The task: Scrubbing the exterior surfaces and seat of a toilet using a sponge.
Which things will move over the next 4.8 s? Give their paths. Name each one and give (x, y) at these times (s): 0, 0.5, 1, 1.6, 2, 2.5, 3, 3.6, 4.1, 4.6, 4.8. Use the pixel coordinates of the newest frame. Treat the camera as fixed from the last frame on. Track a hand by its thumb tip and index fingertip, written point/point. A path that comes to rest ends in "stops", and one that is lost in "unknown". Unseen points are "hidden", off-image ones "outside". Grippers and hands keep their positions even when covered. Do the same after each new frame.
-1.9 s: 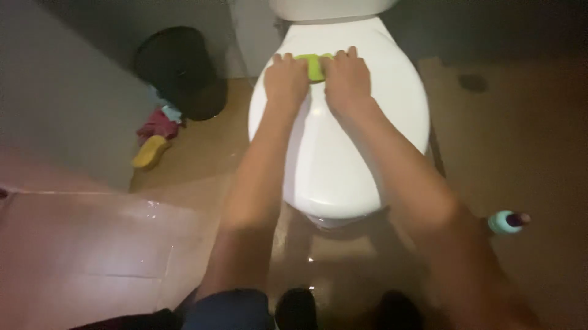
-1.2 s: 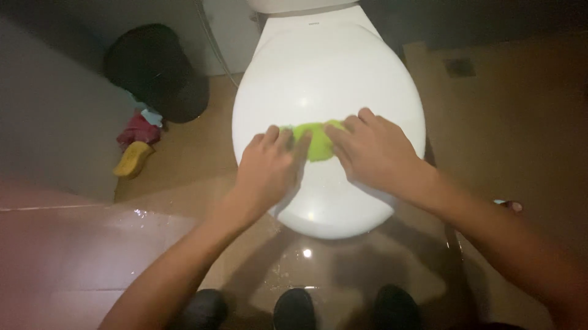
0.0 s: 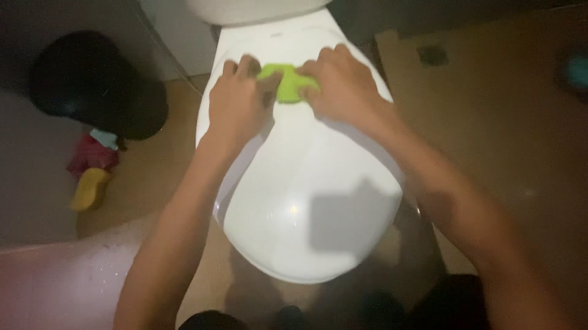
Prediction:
lime green sponge: (288, 82) (297, 107) (308, 164) (308, 148) (330, 64) (316, 199) (379, 53) (359, 181) (313, 94) (327, 123) (314, 186)
left hand: (269, 91)/(280, 75) (284, 126)/(299, 98) (293, 186)/(305, 167) (293, 150)/(305, 138) (310, 73)/(327, 58) (288, 207)/(307, 195) (355, 66)/(374, 54) (335, 194)/(348, 178) (294, 113)/(309, 88) (306, 139)/(319, 120) (294, 204)/(304, 179)
right hand: (305, 93)/(302, 71) (320, 128)/(318, 103) (334, 183)/(329, 159) (334, 167)/(330, 151) (348, 83)/(349, 62) (348, 212)/(341, 186) (406, 70)/(400, 44) (383, 211)/(392, 185) (335, 113)/(334, 87) (343, 140)/(345, 116) (330, 200)/(334, 180)

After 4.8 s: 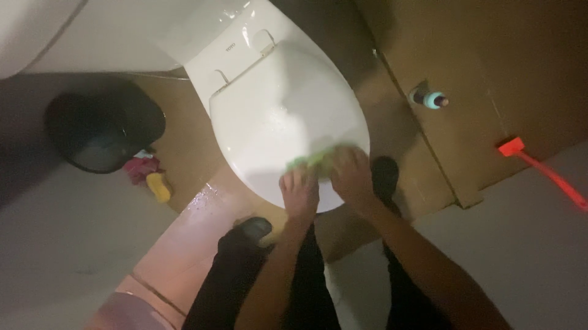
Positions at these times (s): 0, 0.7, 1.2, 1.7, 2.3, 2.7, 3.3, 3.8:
lime green sponge: (318, 162) (255, 137) (282, 134) (293, 166) (294, 78) (307, 165) outside outside
left hand: (311, 178)/(310, 163) (257, 150)/(253, 136) (281, 145)/(280, 130) (283, 184)/(284, 169) (287, 93)/(290, 70) (297, 185)/(299, 169) outside outside
right hand: (330, 166)/(328, 153) (273, 144)/(265, 125) (296, 139)/(297, 120) (302, 174)/(307, 157) (315, 84)/(309, 69) (315, 176)/(318, 161) outside outside

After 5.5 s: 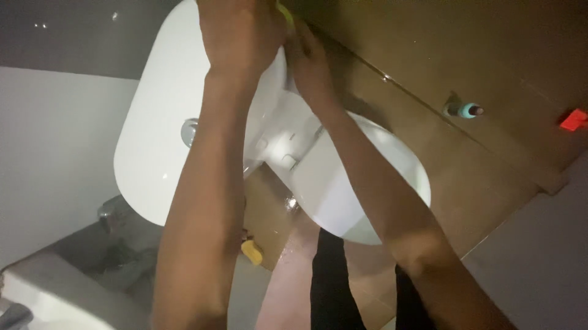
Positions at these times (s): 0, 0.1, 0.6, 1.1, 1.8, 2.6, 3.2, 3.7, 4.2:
lime green sponge: (285, 15) (296, 24) (245, 166) (196, 148) (121, 120) (258, 166) (275, 46) (272, 16) (214, 2)
left hand: outside (284, 13)/outside (261, 185)/(262, 175) (220, 2)/(217, 9) (117, 153)/(106, 136) (257, 193)/(253, 188) (320, 84)/(305, 65) (298, 52)/(291, 21) (196, 30)/(198, 0)
right hand: (292, 36)/(296, 17) (298, 49)/(300, 31) (269, 167)/(267, 142) (263, 33)/(266, 6) (123, 152)/(119, 126) (269, 165)/(275, 136) (294, 89)/(299, 81) (276, 67)/(295, 35) (220, 25)/outside

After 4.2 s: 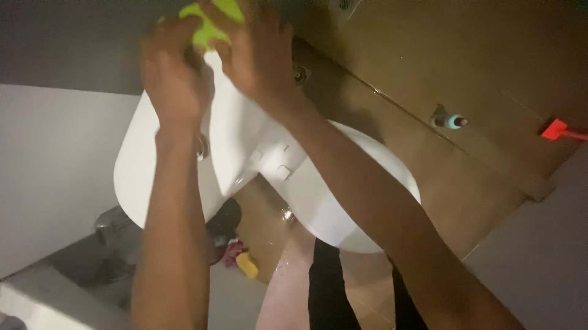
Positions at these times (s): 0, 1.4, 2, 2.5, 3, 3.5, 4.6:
lime green sponge: (211, 22) (158, 75) (213, 139) (210, 143) (216, 147) (222, 150) (403, 309)
left hand: (194, 47)/(197, 21) (167, 113)/(155, 95) (229, 174)/(215, 158) (219, 170)/(209, 157) (223, 176)/(215, 158) (225, 177)/(220, 159) (374, 275)/(369, 267)
right hand: (216, 43)/(209, 4) (163, 98)/(149, 86) (236, 151)/(215, 134) (224, 161)/(206, 137) (242, 156)/(211, 137) (245, 151)/(219, 142) outside

